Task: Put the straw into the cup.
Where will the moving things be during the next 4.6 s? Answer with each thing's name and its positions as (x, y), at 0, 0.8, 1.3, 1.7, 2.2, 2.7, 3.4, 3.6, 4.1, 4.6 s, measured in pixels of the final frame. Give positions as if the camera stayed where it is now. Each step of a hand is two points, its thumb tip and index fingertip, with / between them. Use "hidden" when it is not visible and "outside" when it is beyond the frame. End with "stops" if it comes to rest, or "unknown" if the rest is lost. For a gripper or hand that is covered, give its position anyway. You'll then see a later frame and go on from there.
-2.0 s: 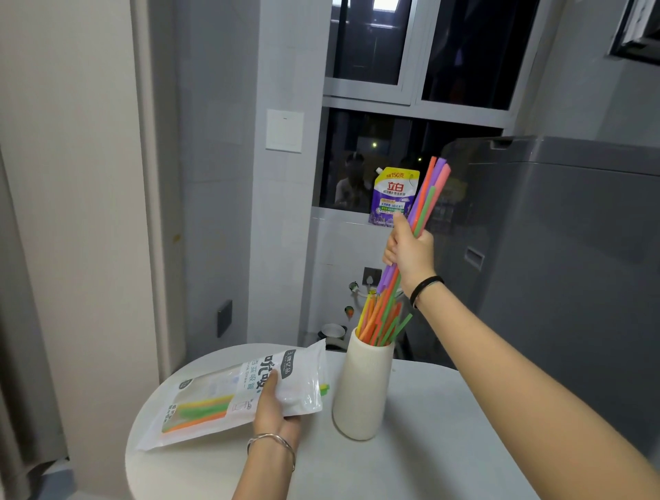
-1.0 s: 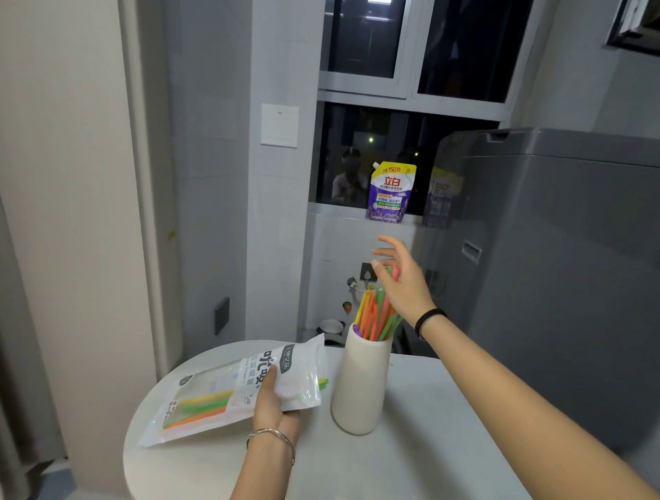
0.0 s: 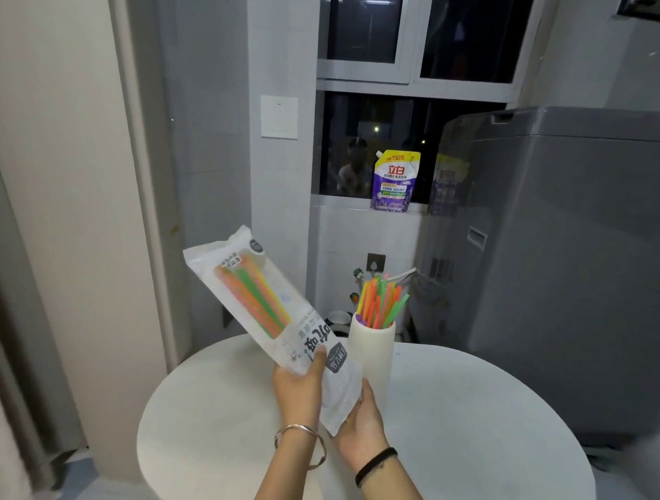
white plastic straw package: (278, 320) (237, 368) (235, 372) (240, 380) (260, 375) (246, 381) (246, 374) (262, 373) (250, 377) (247, 377)
bunch of pink, orange, green and yellow straws: hidden (277, 381) (333, 377) (341, 370) (368, 377) (401, 372) (413, 357) (415, 346) (452, 240) (413, 226)
bunch of green and yellow straws: hidden hidden (277, 386) (280, 392) (298, 394) (287, 394) (286, 390) (299, 391) (288, 390) (287, 389)
left hand: (323, 348)/(311, 342) (289, 361)/(277, 360) (288, 360)/(281, 356) (290, 365)/(284, 359) (305, 363)/(302, 359) (297, 365)/(291, 362) (297, 359)/(291, 356) (310, 360)/(304, 357) (298, 361)/(290, 358) (297, 360)/(289, 357)
right hand: (357, 372)/(330, 365) (339, 376)/(341, 388) (374, 360)/(373, 364) (396, 344)/(398, 352) (364, 357)/(365, 369) (417, 336)/(374, 365) (396, 336)/(388, 355) (366, 339)/(364, 360) (421, 238)/(417, 268) (388, 232)/(402, 264)

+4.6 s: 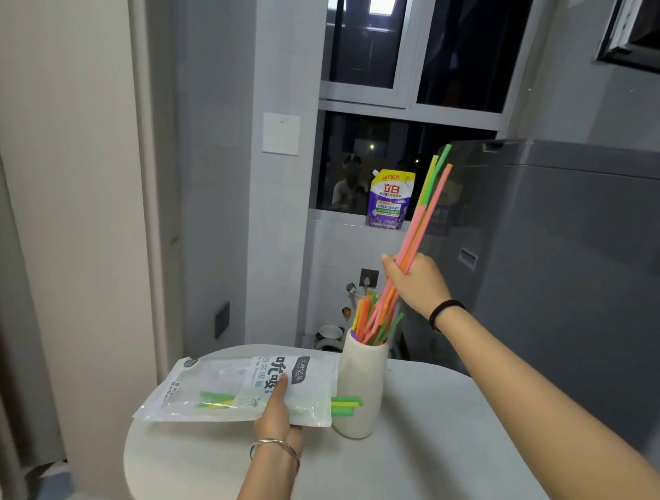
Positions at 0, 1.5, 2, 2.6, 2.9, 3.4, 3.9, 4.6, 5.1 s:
white plastic straw package: (241, 390) (241, 389) (242, 390) (245, 390) (247, 389) (242, 387) (241, 385) (274, 310) (214, 327)
bunch of pink, orange, green and yellow straws: (409, 247) (379, 299) (371, 313) hidden hidden hidden hidden hidden hidden
bunch of green and yellow straws: (280, 403) (279, 403) (280, 403) (282, 403) (284, 403) (279, 402) (278, 399) (296, 369) (285, 374)
left hand: (292, 374)/(284, 371) (290, 375)/(283, 370) (290, 376)/(282, 371) (292, 376)/(286, 371) (293, 377)/(286, 372) (288, 373)/(281, 369) (288, 368)/(281, 364) (312, 345)/(305, 335) (267, 337)/(260, 335)
right hand: (385, 251)/(398, 282) (358, 279)/(378, 294) (369, 265)/(379, 231) (353, 315)/(362, 277) (348, 321)/(408, 287) (361, 302)/(380, 284) (375, 307)/(391, 296) (336, 408)/(317, 404) (335, 382)/(337, 392)

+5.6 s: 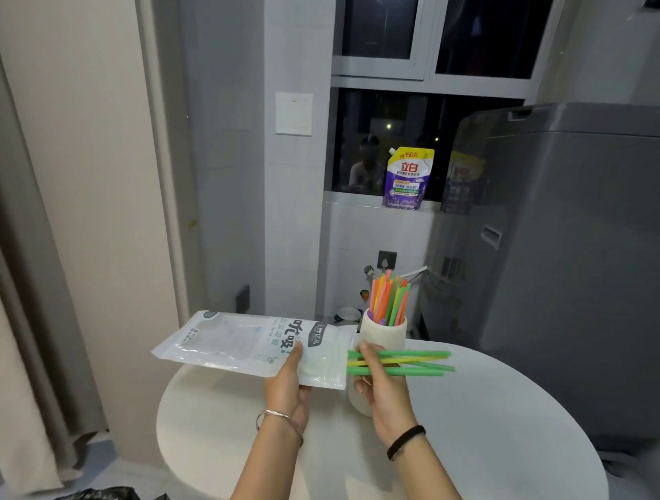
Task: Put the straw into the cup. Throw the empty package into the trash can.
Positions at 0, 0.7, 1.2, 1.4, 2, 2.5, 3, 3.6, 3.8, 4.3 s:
white plastic straw package: (258, 348) (260, 349) (258, 345) (257, 343) (255, 344) (257, 345) (263, 345) (272, 334) (278, 339) (127, 386)
bunch of green and yellow straws: (366, 363) (445, 302) (427, 243) (414, 246) (387, 284) (386, 296) (380, 305) hidden hidden hidden
left hand: (302, 343)/(295, 336) (300, 340)/(294, 334) (298, 336)/(293, 330) (297, 334)/(290, 328) (295, 334)/(288, 328) (298, 338)/(292, 331) (301, 333)/(295, 328) (288, 336)/(300, 332) (289, 340)/(299, 337) (127, 437)/(121, 382)
right hand: (361, 342)/(360, 347) (426, 275)/(433, 310) (406, 229)/(409, 253) (392, 235)/(398, 255) (369, 251)/(376, 259) (378, 279)/(368, 268) (363, 290)/(363, 258) (346, 356)/(372, 330) (342, 370)/(352, 351) (220, 392)/(222, 376)

